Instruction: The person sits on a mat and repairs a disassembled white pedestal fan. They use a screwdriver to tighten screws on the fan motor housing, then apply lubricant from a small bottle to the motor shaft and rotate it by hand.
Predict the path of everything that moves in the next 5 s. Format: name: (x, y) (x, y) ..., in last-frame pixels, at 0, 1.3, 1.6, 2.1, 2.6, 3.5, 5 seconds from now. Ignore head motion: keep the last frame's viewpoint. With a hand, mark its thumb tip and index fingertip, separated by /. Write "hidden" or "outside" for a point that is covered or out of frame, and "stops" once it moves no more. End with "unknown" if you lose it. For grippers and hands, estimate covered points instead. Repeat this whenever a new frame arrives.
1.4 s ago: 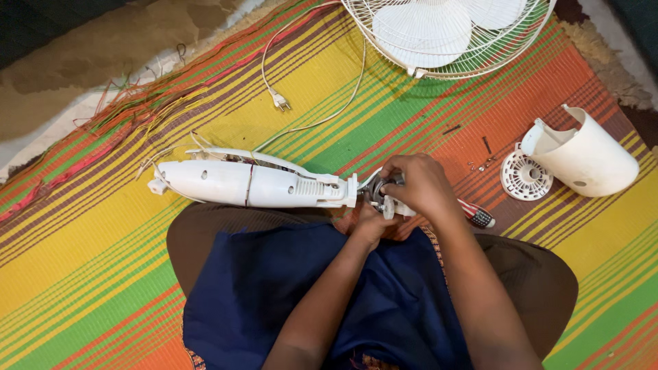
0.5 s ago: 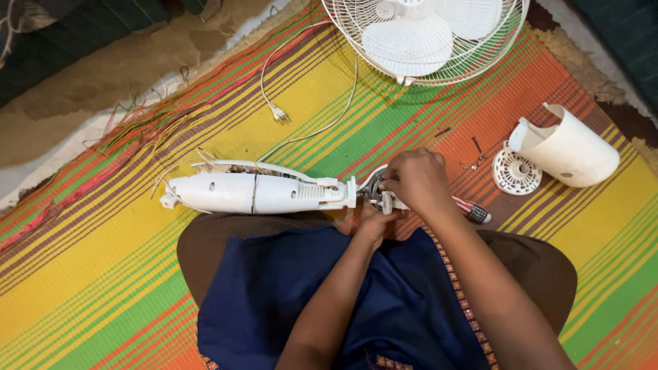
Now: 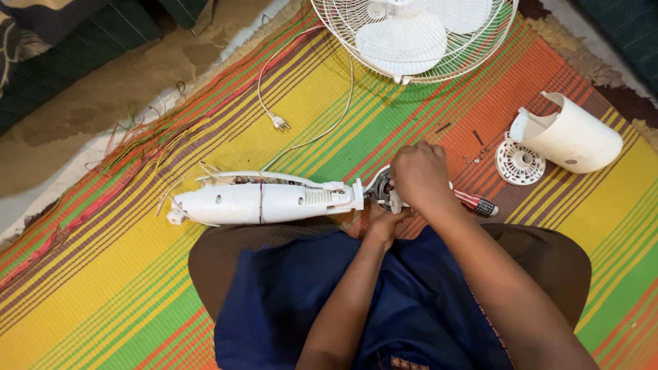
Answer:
white fan stand with attached motor: (286, 201) (294, 199) (294, 197) (294, 198) (300, 197) (297, 202) (295, 205)
left hand: (414, 212)/(394, 184) (405, 207)/(390, 185) (405, 211)/(384, 184) (411, 213)/(391, 187) (415, 212)/(395, 191) (426, 225)/(400, 205) (392, 198)/(390, 180)
right hand: (396, 181)/(399, 180) (414, 193)/(405, 182) (417, 197)/(411, 177) (420, 200)/(414, 184) (420, 196)/(411, 188) (430, 199)/(418, 190) (420, 206)/(418, 186)

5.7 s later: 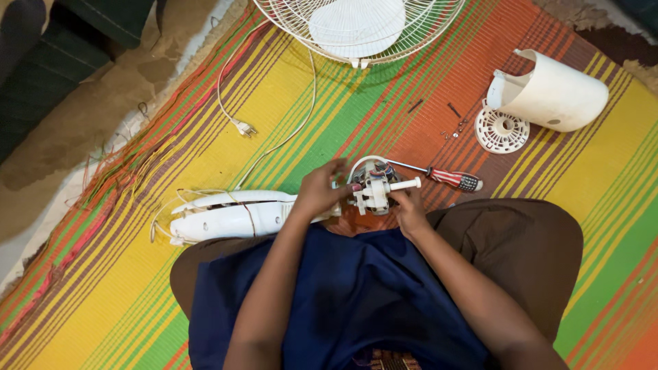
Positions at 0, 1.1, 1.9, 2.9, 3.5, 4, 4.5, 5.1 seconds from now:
white fan stand with attached motor: (271, 216) (276, 213) (256, 202) (253, 141) (246, 145) stops
screwdriver with stars-and-stripes handle: (442, 176) (442, 176) (435, 167) (449, 164) (462, 170) stops
left hand: (351, 184)/(341, 161) (358, 192)/(366, 183) (350, 194)/(349, 184) (358, 178)/(347, 173) stops
right hand: (391, 193)/(388, 180) (395, 193)/(390, 181) (454, 184)/(465, 163) (492, 168)/(523, 145) (506, 171)/(528, 153) stops

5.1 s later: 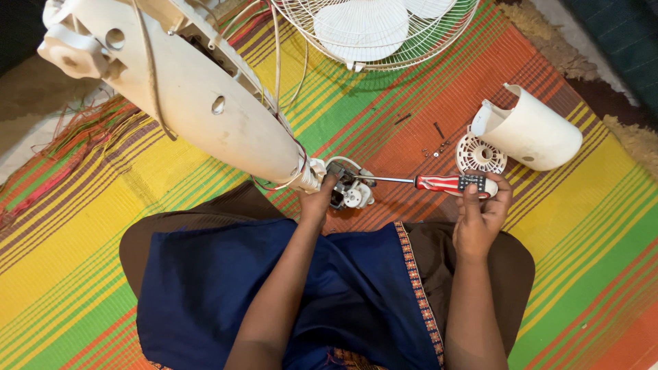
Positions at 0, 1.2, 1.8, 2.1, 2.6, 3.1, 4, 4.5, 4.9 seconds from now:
white fan stand with attached motor: (228, 121) (221, 124) (217, 125) (220, 121) (246, 91) (208, 107) (174, 117) (171, 144) (170, 142)
screwdriver with stars-and-stripes handle: (431, 183) (421, 205) (417, 207) (418, 206) (423, 204) (423, 195) (384, 159) (386, 163) (382, 173)
left hand: (335, 177)/(324, 170) (334, 175)/(323, 170) (332, 175)/(323, 169) (345, 182)/(338, 174) (356, 185)/(345, 176) (348, 187)/(339, 173) (315, 154)/(309, 145) (318, 159)/(319, 154) (316, 157)/(316, 151)
right hand: (473, 186)/(491, 177) (446, 213)/(453, 221) (429, 224)/(451, 213) (443, 209)/(445, 219) (437, 222)/(458, 207) (454, 196)/(457, 212) (413, 168)/(419, 158) (404, 180)/(427, 159) (412, 176)/(410, 188)

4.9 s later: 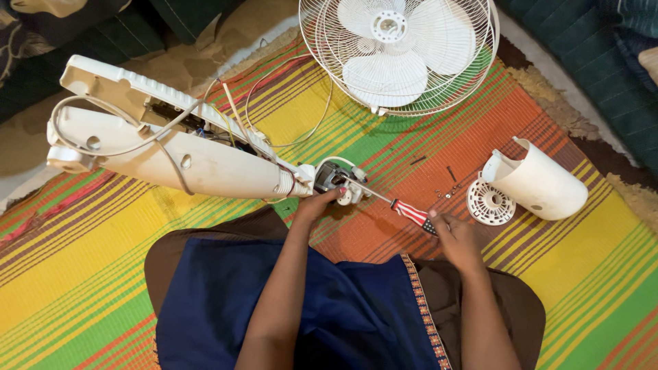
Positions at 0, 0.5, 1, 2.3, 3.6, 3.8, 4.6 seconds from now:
white fan stand with attached motor: (210, 166) (217, 166) (216, 169) (214, 190) (212, 184) stops
left hand: (341, 190)/(340, 185) (346, 189)/(338, 182) (346, 186)/(334, 177) stops
right hand: (433, 215)/(430, 226) (422, 228)/(439, 213) (429, 213)/(439, 210) (423, 220)/(415, 230) (425, 227)/(420, 226) (415, 240)/(426, 222) (427, 238)/(437, 222)

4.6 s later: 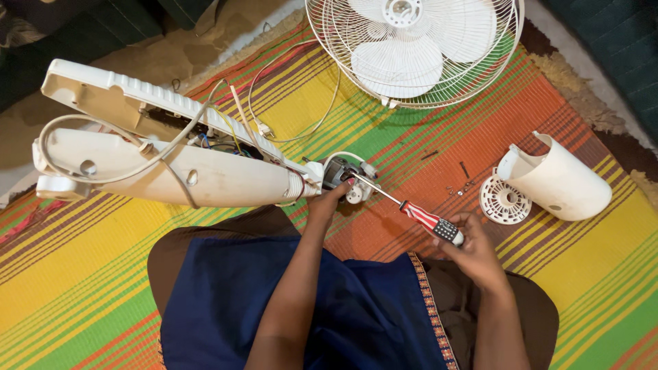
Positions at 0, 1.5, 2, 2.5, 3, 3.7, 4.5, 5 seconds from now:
right hand: (437, 239)/(447, 222) (456, 222)/(441, 237) (450, 227)/(444, 228) (453, 222)/(439, 230) (437, 234)/(436, 231) (446, 225)/(436, 233) (446, 222)/(449, 216) (435, 230)/(447, 218)

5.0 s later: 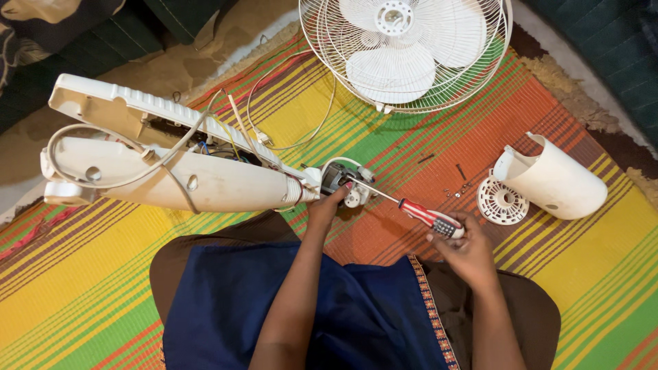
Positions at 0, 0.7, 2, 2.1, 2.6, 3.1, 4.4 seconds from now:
screwdriver with stars-and-stripes handle: (412, 209) (436, 211) (415, 205) (415, 205) (416, 205) (410, 209) (410, 210)
right hand: (431, 231)/(443, 218) (475, 222)/(464, 241) (444, 221)/(443, 214) (445, 222)/(443, 214) (446, 221)/(443, 214) (448, 226)/(447, 224) (443, 228)/(441, 220)

